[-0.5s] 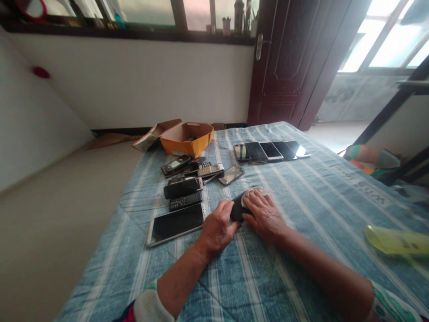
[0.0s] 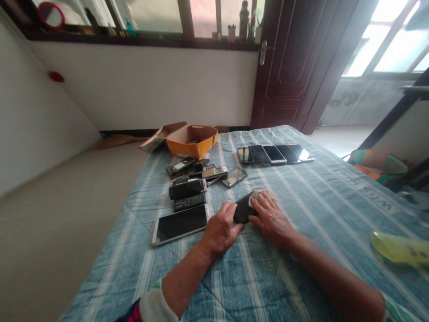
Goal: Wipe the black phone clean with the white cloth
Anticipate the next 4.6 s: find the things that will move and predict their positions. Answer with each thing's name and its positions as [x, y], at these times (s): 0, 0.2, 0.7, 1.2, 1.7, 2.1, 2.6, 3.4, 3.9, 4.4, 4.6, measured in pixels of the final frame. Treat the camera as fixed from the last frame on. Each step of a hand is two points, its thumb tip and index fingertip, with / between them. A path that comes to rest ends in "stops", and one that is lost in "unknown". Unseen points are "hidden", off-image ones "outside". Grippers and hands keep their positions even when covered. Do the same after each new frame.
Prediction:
black smartphone: [245, 207] [246, 206] [245, 205] [246, 207] [242, 211] [245, 208] [242, 210] [240, 213] [235, 213] [238, 214] [243, 211]
white cloth: [255, 198] [258, 202] [252, 206] [261, 200] [248, 193] [255, 200] [249, 190] [242, 195] [237, 196] [240, 194] [250, 192]
left hand: [240, 226]/[240, 210] [240, 225]/[240, 210] [239, 225]/[240, 210] [241, 226]/[240, 210] [239, 226]/[241, 211] [239, 227]/[240, 212] [236, 226]/[239, 210] [238, 226]/[240, 210] [232, 225]/[231, 200] [236, 226]/[236, 200] [237, 227]/[235, 200]
right hand: [251, 217]/[250, 201] [253, 225]/[252, 206] [249, 232]/[245, 211] [255, 218]/[256, 202] [243, 206]/[243, 195] [252, 223]/[250, 204] [242, 205]/[242, 195] [239, 212]/[238, 198] [231, 217]/[229, 204] [238, 210]/[236, 203] [246, 204]/[244, 198]

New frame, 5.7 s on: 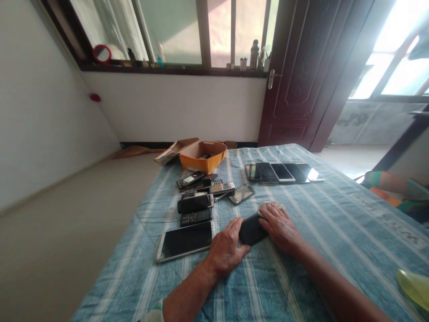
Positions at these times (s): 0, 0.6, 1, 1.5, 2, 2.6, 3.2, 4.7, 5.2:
black smartphone: [254, 228] [244, 232] [254, 228] [255, 227] [256, 227] [254, 228] [256, 226] [253, 227] [254, 223]
white cloth: [264, 209] [249, 212] [263, 210] [268, 214] [270, 216] [265, 211] [272, 220] [264, 213] [261, 231]
left hand: [246, 249]/[245, 219] [243, 246]/[243, 216] [246, 248]/[246, 220] [246, 248]/[248, 223] [245, 247]/[246, 222] [245, 247]/[247, 223] [245, 247]/[246, 224] [248, 248]/[248, 234] [246, 248]/[246, 231]
right hand: [261, 220]/[259, 212] [243, 232]/[240, 220] [261, 221]/[258, 212] [263, 230]/[263, 216] [265, 237]/[265, 218] [261, 227]/[260, 212] [267, 245]/[266, 223] [260, 230]/[261, 213] [257, 266]/[253, 236]

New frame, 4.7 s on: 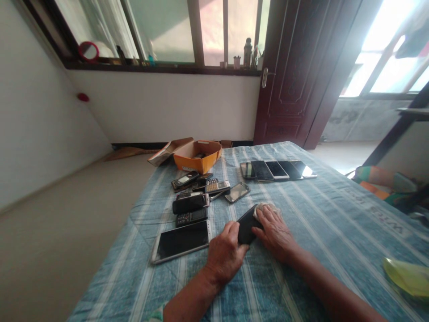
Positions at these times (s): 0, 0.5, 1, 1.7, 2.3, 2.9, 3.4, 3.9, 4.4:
white cloth: [259, 211] [256, 228] [263, 215] [249, 211] [256, 228] [248, 207] [249, 212] [252, 217] [248, 207]
left hand: [244, 246]/[244, 232] [242, 246]/[242, 230] [246, 249]/[242, 234] [239, 244]/[242, 229] [243, 243]/[236, 212] [244, 246]/[238, 209] [245, 245]/[241, 208] [245, 244]/[238, 209] [248, 248]/[240, 218]
right hand: [255, 228]/[256, 211] [253, 262]/[249, 233] [256, 239]/[259, 218] [244, 231]/[243, 218] [253, 257]/[248, 233] [244, 221]/[242, 213] [245, 229]/[243, 217] [250, 239]/[245, 223] [244, 221]/[242, 214]

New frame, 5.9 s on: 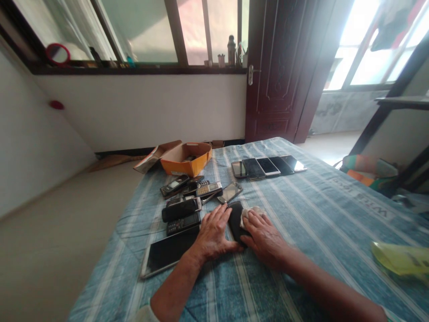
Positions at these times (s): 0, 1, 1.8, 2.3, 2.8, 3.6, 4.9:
black smartphone: [237, 221] [240, 224] [236, 226] [234, 229] [232, 225] [237, 230] [235, 219]
white cloth: [247, 216] [254, 225] [240, 208] [235, 210] [234, 204] [237, 200] [242, 211]
left hand: [240, 250]/[234, 210] [242, 253]/[234, 208] [241, 252]/[234, 205] [240, 251]/[231, 202] [239, 252]/[230, 202] [240, 252]/[232, 203] [244, 251]/[234, 206]
right hand: [243, 237]/[241, 218] [251, 251]/[246, 229] [236, 226]/[234, 213] [231, 233]/[230, 217] [224, 229]/[223, 208] [227, 223]/[227, 207] [237, 235]/[236, 218]

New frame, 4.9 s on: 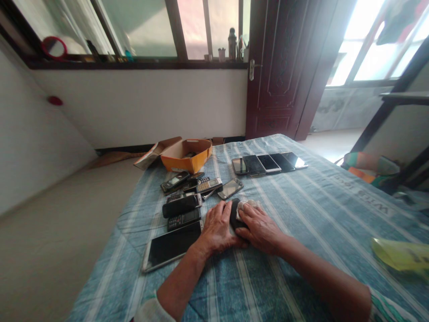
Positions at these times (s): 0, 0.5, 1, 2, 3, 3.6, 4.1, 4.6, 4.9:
white cloth: [242, 207] [243, 204] [242, 206] [245, 209] [247, 211] [257, 217] [245, 209] [259, 217] [246, 208]
left hand: [244, 247]/[234, 202] [247, 246]/[232, 205] [249, 243]/[231, 208] [244, 238]/[227, 210] [246, 239]/[226, 210] [249, 240]/[228, 210] [247, 239]/[228, 210] [250, 238]/[228, 210] [246, 239]/[229, 210]
right hand: [237, 231]/[237, 214] [236, 228]/[237, 210] [236, 226]/[236, 213] [240, 229]/[239, 213] [242, 231]/[240, 213] [253, 242]/[250, 221] [241, 228]/[238, 216] [254, 241]/[251, 222] [241, 227]/[240, 210]

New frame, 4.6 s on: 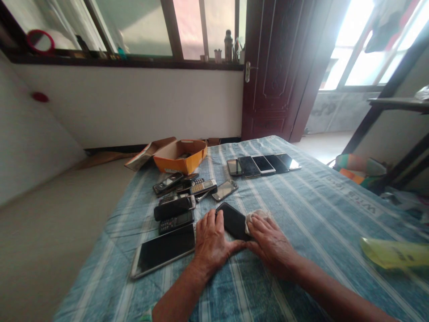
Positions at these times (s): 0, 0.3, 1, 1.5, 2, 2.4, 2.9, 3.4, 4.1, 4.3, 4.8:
black smartphone: [235, 221] [230, 218] [234, 221] [234, 221] [230, 219] [234, 221] [226, 217] [234, 223] [228, 220] [233, 222] [229, 220]
white cloth: [253, 219] [240, 210] [249, 217] [250, 219] [243, 211] [255, 219] [236, 209] [255, 218] [238, 213] [251, 219] [239, 216]
left hand: [244, 241]/[222, 212] [240, 242]/[223, 213] [244, 240]/[221, 213] [241, 240]/[221, 213] [238, 237]/[221, 214] [241, 240]/[221, 213] [236, 236]/[222, 215] [243, 242]/[223, 215] [239, 238]/[222, 214] [243, 241]/[222, 214] [236, 235]/[220, 213]
right hand: [248, 243]/[245, 224] [235, 230]/[234, 212] [244, 239]/[241, 221] [243, 246]/[243, 224] [235, 231]/[237, 212] [244, 249]/[247, 225] [228, 229]/[229, 213] [254, 238]/[248, 226] [237, 224]/[233, 217] [251, 237]/[245, 223] [238, 229]/[234, 218]

